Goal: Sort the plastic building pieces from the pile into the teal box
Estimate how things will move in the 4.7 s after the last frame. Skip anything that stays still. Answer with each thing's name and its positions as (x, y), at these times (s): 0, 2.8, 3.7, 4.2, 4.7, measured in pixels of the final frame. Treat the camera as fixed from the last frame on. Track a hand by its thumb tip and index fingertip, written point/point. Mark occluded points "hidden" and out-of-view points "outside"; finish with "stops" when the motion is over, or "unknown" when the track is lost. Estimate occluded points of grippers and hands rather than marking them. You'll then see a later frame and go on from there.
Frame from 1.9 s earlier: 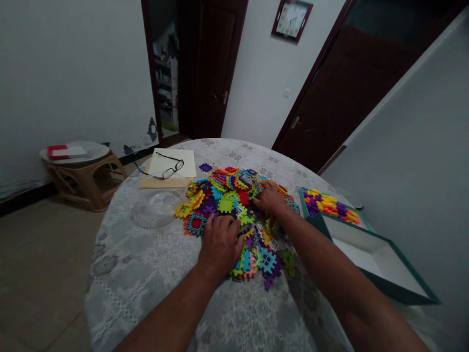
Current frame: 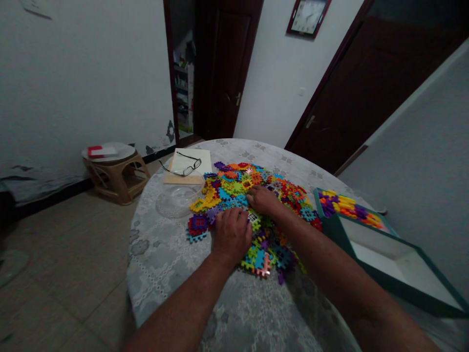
teal box lid: (350, 210) hidden (330, 165) (339, 142) (371, 134)
bunch of purple, orange and yellow ridged blocks: (348, 208) hidden (295, 189) (269, 206) (269, 206)
left hand: (249, 224)/(249, 217) (248, 223)/(245, 214) (256, 227)/(250, 204) stops

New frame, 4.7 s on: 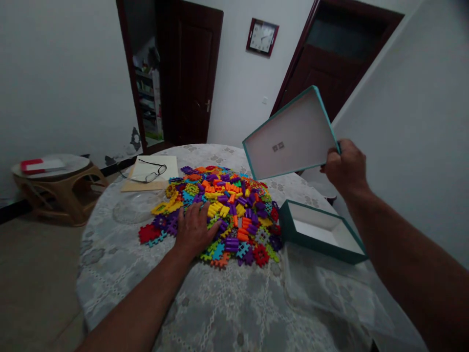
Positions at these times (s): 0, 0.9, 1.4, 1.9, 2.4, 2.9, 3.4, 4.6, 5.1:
teal box lid: (291, 137) (317, 198) (309, 197) (301, 196) stops
round clear plastic container: (133, 207) (133, 207) (133, 207) (133, 207) (133, 207) (133, 207) (133, 207) (138, 188) (170, 183)
left hand: (217, 220)/(210, 204) (215, 221)/(210, 206) (215, 222)/(209, 207) (217, 221)/(209, 207) (219, 218)/(207, 205) (217, 217)/(206, 206) (215, 219)/(207, 207) (151, 202)/(149, 188) (164, 209)/(165, 210)
right hand: (332, 152)/(325, 149) (350, 210)/(354, 207) unknown

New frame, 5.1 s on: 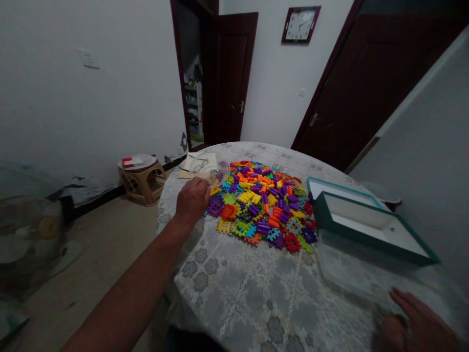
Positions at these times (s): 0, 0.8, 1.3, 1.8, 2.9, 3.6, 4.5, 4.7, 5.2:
round clear plastic container: (211, 169) (392, 273) (427, 278) (458, 290) (452, 299) stops
pile of colorful plastic gear pieces: (260, 203) (260, 203) (260, 203) (260, 203) (256, 199) (256, 195) (262, 199) (260, 198) (258, 192)
left hand: (207, 189)/(207, 190) (293, 261)/(310, 252) (330, 279)/(349, 275) (318, 263)/(325, 268) (209, 202)/(196, 191) (247, 211)/(236, 195) (258, 239)/(258, 218) (248, 268)/(252, 226) (254, 212)/(253, 191)
right hand: (385, 307)/(380, 284) (410, 311)/(400, 304) (423, 296)/(412, 290) (450, 314)/(438, 298) (263, 244)/(269, 221) (263, 220)/(265, 206) (276, 215)/(273, 201) (265, 220)/(259, 208) (267, 217)/(270, 202)

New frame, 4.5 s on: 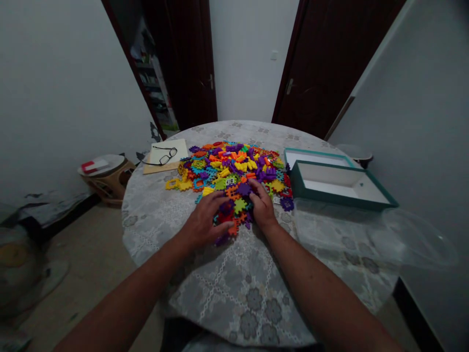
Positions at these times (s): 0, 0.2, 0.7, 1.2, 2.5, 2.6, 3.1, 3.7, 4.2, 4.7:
pile of colorful plastic gear pieces: (234, 181) (233, 181) (230, 175) (231, 179) (231, 179) (230, 179) (227, 179) (223, 174) (227, 177) (230, 179)
left hand: (233, 223)/(231, 202) (229, 251)/(226, 211) (228, 196)/(224, 175) (206, 180)/(196, 171) (239, 206)/(240, 182) (239, 206)/(241, 183) (232, 197)/(236, 187) (212, 185)/(217, 178) (215, 181)/(215, 175) (221, 259)/(219, 218)
right hand: (251, 194)/(247, 181) (240, 202)/(232, 191) (244, 198)/(244, 182) (250, 194)/(255, 181) (247, 197)/(247, 180) (249, 197)/(248, 181) (252, 193)/(249, 181) (223, 233)/(220, 206) (242, 198)/(244, 184) (251, 199)/(252, 179)

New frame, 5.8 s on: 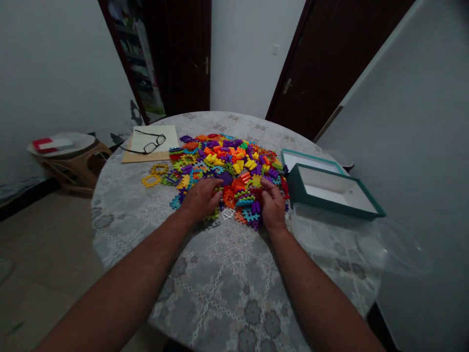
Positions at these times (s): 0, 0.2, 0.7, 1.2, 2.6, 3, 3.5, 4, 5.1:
left hand: (220, 193)/(223, 184) (229, 200)/(230, 189) (233, 206)/(235, 199) (230, 203)/(235, 197) (234, 225)/(239, 223) (237, 225)/(239, 224) stops
right hand: (264, 192)/(260, 182) (266, 192)/(260, 183) (254, 208)/(250, 203) (244, 213)/(241, 210) (255, 221)/(249, 213) (259, 214)/(254, 203) (257, 214)/(255, 207) (257, 215)/(254, 210) (256, 216)/(254, 212)

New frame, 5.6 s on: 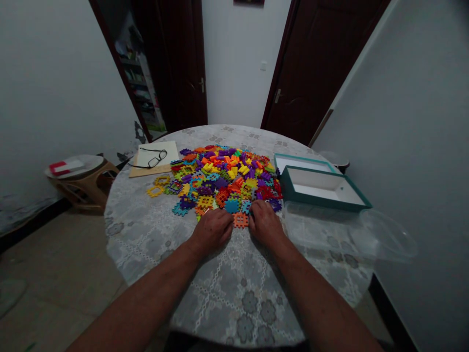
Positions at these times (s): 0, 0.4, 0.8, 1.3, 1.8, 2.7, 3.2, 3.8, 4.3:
right hand: (252, 216)/(248, 213) (252, 216)/(249, 213) (252, 216)/(249, 212) (255, 208)/(250, 207) (254, 207)/(251, 207) (252, 210)/(249, 209) stops

